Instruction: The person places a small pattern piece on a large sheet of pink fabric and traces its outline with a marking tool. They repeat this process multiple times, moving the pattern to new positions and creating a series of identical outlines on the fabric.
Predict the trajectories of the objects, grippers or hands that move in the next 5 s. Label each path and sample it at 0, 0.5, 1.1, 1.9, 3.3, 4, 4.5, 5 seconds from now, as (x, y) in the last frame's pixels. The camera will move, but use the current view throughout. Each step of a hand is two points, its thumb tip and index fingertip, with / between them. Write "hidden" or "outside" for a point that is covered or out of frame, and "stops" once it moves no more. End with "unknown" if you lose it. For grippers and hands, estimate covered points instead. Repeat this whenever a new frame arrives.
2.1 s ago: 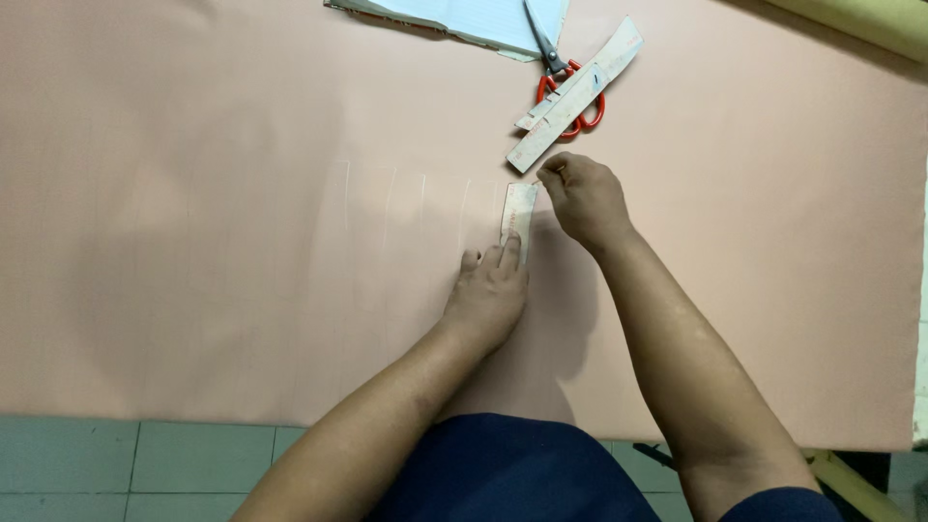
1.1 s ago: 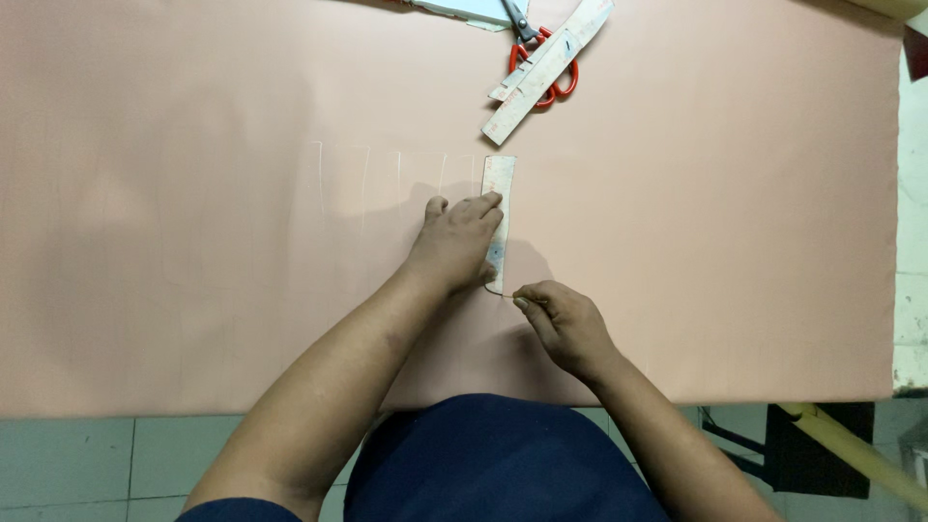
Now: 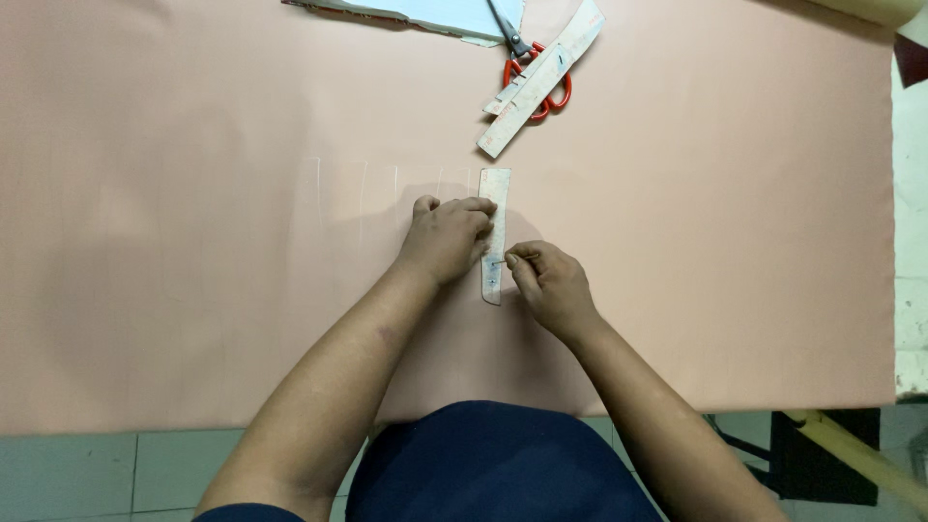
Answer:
tapered cardboard pattern piece with blue dots: (493, 233) (493, 233) (508, 219) (587, 253) (545, 219) (552, 223) (554, 217) (555, 216)
thin yellow marking tool: (510, 260) (535, 275) (687, 288) (706, 285) (634, 204) (622, 236) (623, 227) (617, 225)
narrow straight cardboard pattern strip: (521, 104) (521, 104) (521, 104) (724, 163) (595, 86) stops
left hand: (485, 241)/(488, 233) (510, 236)/(517, 232) (570, 268)/(552, 239) (663, 315)/(661, 277) (576, 256)/(575, 210) (585, 266)/(582, 234) (587, 254)/(584, 224) (585, 250)/(582, 217)
right hand: (511, 259)/(514, 255) (541, 282)/(541, 275) (673, 290)/(655, 284) (692, 303)/(692, 291) (623, 216)/(623, 196) (614, 253)/(612, 223) (616, 244)/(613, 214) (612, 244)/(608, 214)

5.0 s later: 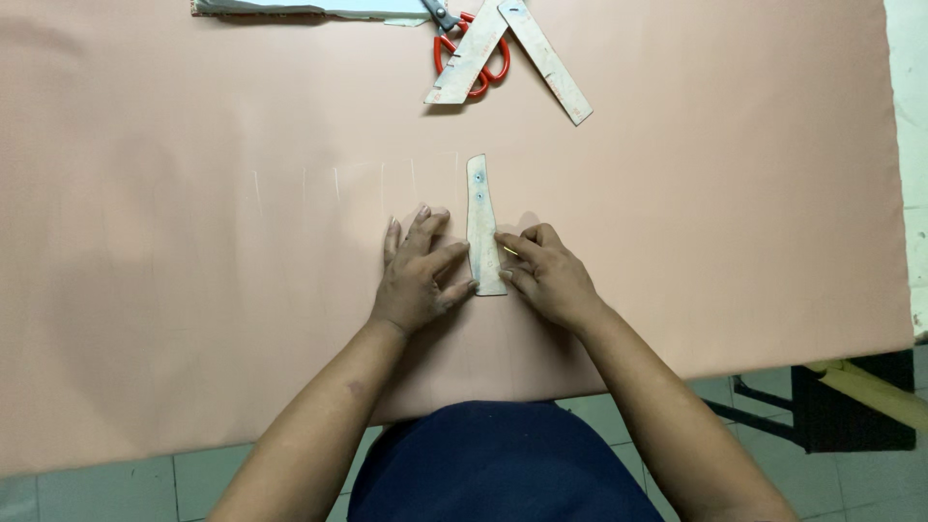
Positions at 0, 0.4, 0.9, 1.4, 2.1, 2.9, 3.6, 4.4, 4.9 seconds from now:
tapered cardboard pattern piece with blue dots: (483, 228) (469, 232) (440, 239) (415, 232) stops
thin yellow marking tool: (510, 251) (492, 259) (412, 229) (350, 185) (370, 137) (442, 336) (380, 272) (396, 152) (386, 159)
left hand: (474, 285)/(467, 247) (453, 294)/(446, 258) (434, 313)/(421, 270) (391, 296)/(389, 274) (390, 285)/(387, 261) (401, 323)/(403, 266) (365, 244)/(384, 237) (378, 238)/(386, 212) (356, 257)/(366, 227)
right hand: (506, 273)/(499, 238) (488, 283)/(482, 245) (409, 240)/(415, 233) (345, 195)/(352, 190) (369, 128)/(377, 127) (444, 342)/(448, 334) (376, 277)/(381, 271) (391, 159)/(397, 153) (380, 160)/(385, 155)

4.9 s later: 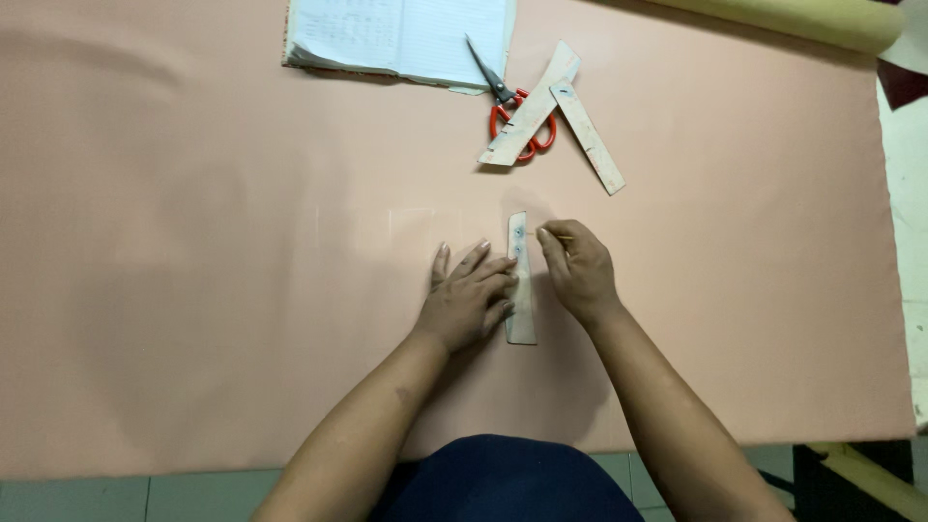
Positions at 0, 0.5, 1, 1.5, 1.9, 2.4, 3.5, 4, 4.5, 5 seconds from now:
thin yellow marking tool: (547, 235) (511, 344) (512, 382) (614, 447) (640, 471) outside (762, 483) (766, 467) (805, 447) (855, 447)
large pink fabric sheet: (452, 239) (452, 239) (452, 239) (430, 217) (444, 217) (460, 221) (502, 234) (511, 233) (516, 234) (521, 237)
left hand: (510, 306)/(515, 282) (429, 356)/(434, 315) (317, 445)/(317, 406) (340, 438)/(339, 401) (426, 461)/(403, 422) (494, 487)/(433, 436) (498, 475)/(439, 423) (493, 460)/(431, 412) stops
right hand: (545, 236)/(544, 231) (497, 358)/(511, 330) (506, 389)/(517, 363) (611, 451)/(617, 430) (642, 496)/(637, 471) outside/(672, 520) (759, 486)/(770, 454) (759, 472)/(771, 441) (813, 455)/(823, 429) (857, 449)/(876, 429)

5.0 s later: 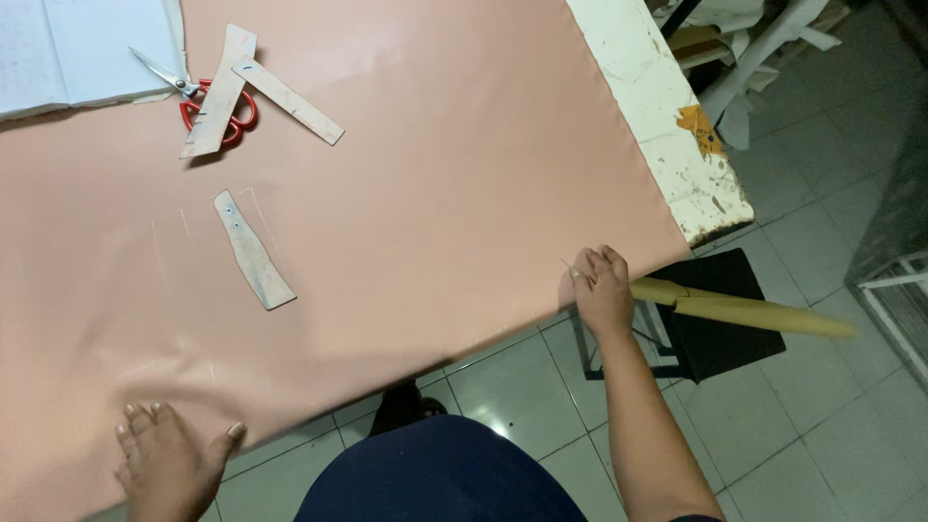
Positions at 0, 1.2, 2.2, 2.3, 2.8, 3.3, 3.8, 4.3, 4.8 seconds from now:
tapered cardboard pattern piece with blue dots: (251, 251) (251, 251) (251, 251) (251, 251) (251, 251) (251, 251) (251, 251) (251, 251) (233, 231)
thin yellow marking tool: (577, 271) (525, 239) (265, 285) (266, 282) (261, 280) (260, 278) (259, 277) (252, 278) (214, 263)
large pink fabric sheet: (283, 215) (130, 278) (16, 263) (8, 258) (19, 241) (279, 230) stops
left hand: (239, 425)/(153, 403) (167, 439)/(88, 419) outside outside outside outside (5, 336)/outside (101, 323)/(95, 286) (118, 321)/(109, 283)
right hand: (576, 272)/(587, 249) (509, 246)/(530, 229) (260, 287)/(271, 272) (261, 285)/(273, 270) (256, 279)/(269, 266) (258, 280)/(264, 266) (255, 278)/(263, 266) (251, 276)/(259, 266) (197, 275)/(217, 250)

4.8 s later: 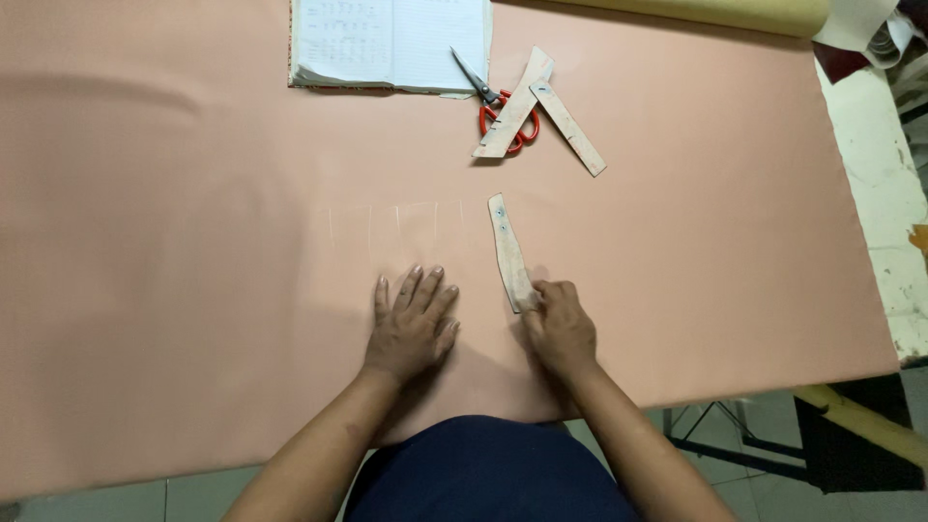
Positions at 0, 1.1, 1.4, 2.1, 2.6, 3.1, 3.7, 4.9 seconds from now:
tapered cardboard pattern piece with blue dots: (510, 257) (592, 253) (592, 253) (592, 253) (592, 253) (593, 246) (605, 259) (562, 246)
thin yellow marking tool: (538, 297) (604, 336) (592, 331) (582, 334) (594, 321) (607, 266) (627, 234) (589, 255)
left hand: (454, 324)/(451, 287) (531, 351)/(530, 314) (530, 348)/(527, 311) (528, 347)/(524, 311) (528, 345)/(524, 309) (534, 341)/(527, 301) (537, 339)/(529, 301) (566, 294)/(552, 254)
right hand: (524, 304)/(539, 285) (585, 334)/(575, 328) (571, 331)/(561, 329) (565, 333)/(555, 330) (581, 317)/(567, 320) (594, 284)/(616, 255) (615, 239)/(608, 235) (580, 280)/(579, 244)

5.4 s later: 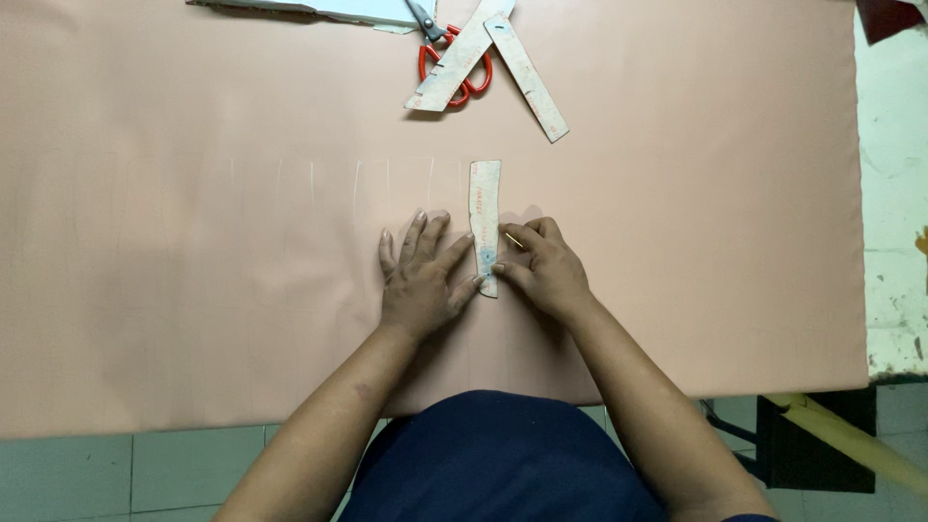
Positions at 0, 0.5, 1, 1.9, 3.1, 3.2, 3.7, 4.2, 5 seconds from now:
thin yellow marking tool: (512, 239) (513, 239) (513, 241) (494, 177) (503, 146) (503, 147) (506, 262) (505, 296) (502, 246)
left hand: (481, 284)/(470, 239) (480, 281)/(472, 236) (481, 282)/(473, 238) (497, 255)/(476, 227) (484, 262)/(485, 249) (483, 268)/(485, 249) (478, 265)/(485, 241) (477, 276)/(482, 229) (472, 236)/(474, 224)
right hand: (497, 268)/(505, 228) (501, 264)/(504, 226) (501, 267)/(505, 227) (489, 186)/(494, 181) (501, 142)/(504, 141) (505, 142)/(508, 141) (509, 268)/(508, 263) (509, 303)/(505, 297) (502, 241)/(503, 239)

